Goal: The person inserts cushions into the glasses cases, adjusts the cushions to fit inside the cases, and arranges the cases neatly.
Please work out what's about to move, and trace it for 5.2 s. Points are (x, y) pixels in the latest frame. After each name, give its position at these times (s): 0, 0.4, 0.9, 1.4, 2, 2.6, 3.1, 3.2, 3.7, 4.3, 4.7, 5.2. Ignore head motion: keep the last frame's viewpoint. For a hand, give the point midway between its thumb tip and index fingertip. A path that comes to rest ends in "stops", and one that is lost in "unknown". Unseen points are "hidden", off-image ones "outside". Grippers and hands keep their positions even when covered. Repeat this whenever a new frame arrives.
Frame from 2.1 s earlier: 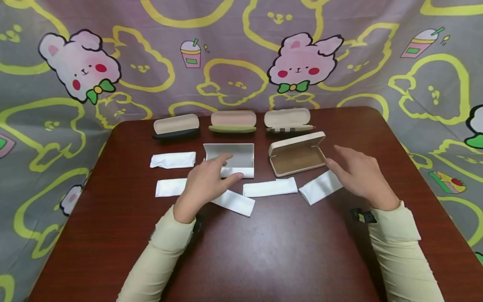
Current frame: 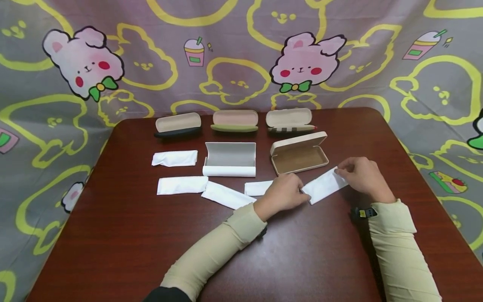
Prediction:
white folded cloth: (325, 185) (324, 185) (324, 186) (328, 182) (319, 171) (310, 160) (304, 157) (304, 157) (302, 158) stops
left hand: (304, 199) (302, 194) (302, 194) (309, 192) (298, 171) (283, 158) (278, 154) (276, 154) (277, 156) (275, 157) (274, 155) (272, 152)
right hand: (338, 171) (340, 172) (340, 174) (344, 171) (339, 164) (332, 154) (325, 150) (324, 150) (321, 151) (319, 153) (321, 152) (324, 149)

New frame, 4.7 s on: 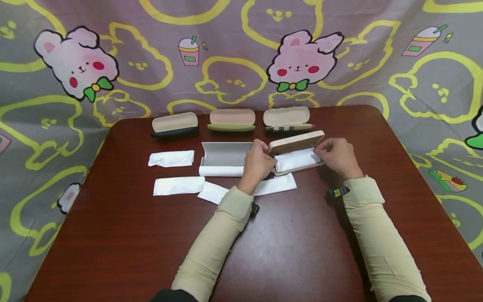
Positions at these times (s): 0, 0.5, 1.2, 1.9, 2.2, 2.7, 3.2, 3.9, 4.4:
left hand: (271, 155) (268, 151) (274, 158) (275, 153) (276, 156) (278, 161) (279, 167) (277, 172) (271, 175)
right hand: (318, 151) (321, 148) (323, 139) (321, 137) (321, 142) (322, 147) (324, 152) (324, 157) (328, 159)

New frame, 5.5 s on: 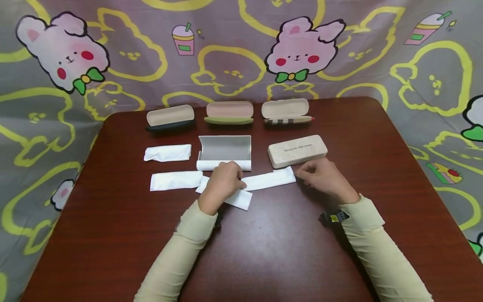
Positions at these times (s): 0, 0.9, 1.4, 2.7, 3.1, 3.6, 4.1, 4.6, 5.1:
white folded cloth: (269, 180) (269, 181) (270, 177) (231, 154) (226, 152) (224, 151) (223, 153) stops
left hand: (244, 185) (247, 181) (248, 177) (209, 151) (204, 147) (201, 147) stops
right hand: (298, 176) (293, 180) (294, 172) (253, 152) (247, 150) stops

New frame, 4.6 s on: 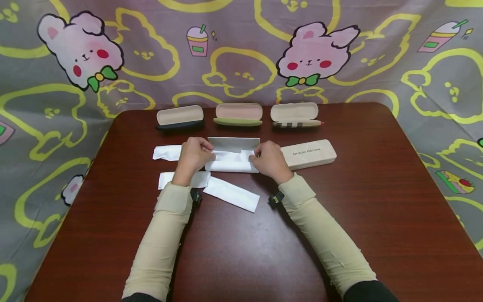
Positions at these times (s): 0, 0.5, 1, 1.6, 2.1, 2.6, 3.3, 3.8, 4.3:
white glasses case: (233, 155) (233, 155) (233, 155) (233, 156) (233, 159) (233, 162) (231, 165) (237, 170) (237, 170)
left hand: (212, 153) (210, 152) (207, 149) (210, 152) (210, 156) (210, 160) (210, 162) (204, 171) (211, 179)
right hand: (255, 159) (253, 156) (257, 150) (254, 154) (254, 157) (255, 162) (254, 164) (259, 170) (258, 187)

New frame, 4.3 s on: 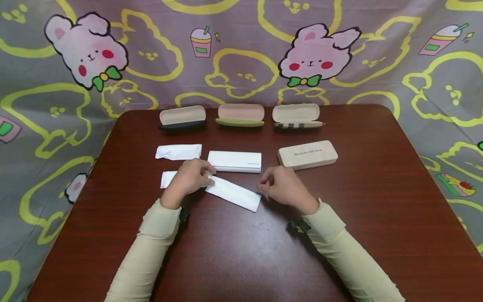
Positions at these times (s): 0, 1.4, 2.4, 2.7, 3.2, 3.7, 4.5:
white folded cloth: (234, 194) (240, 181) (267, 158) (274, 154) (287, 146) (295, 139) (302, 124)
left hand: (213, 178) (218, 173) (244, 152) (250, 148) (265, 139) (273, 134) (280, 120)
right hand: (260, 186) (266, 182) (293, 153) (300, 149) (312, 141) (320, 132) (325, 117)

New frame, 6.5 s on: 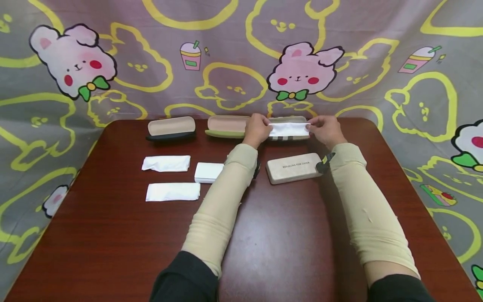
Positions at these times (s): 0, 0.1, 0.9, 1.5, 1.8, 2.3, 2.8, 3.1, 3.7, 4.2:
white folded cloth: (289, 129) (289, 132) (288, 140) stops
left hand: (271, 126) (271, 127) (268, 140) (268, 140) (269, 136) stops
right hand: (308, 126) (307, 128) (311, 137) (311, 135) (310, 137) stops

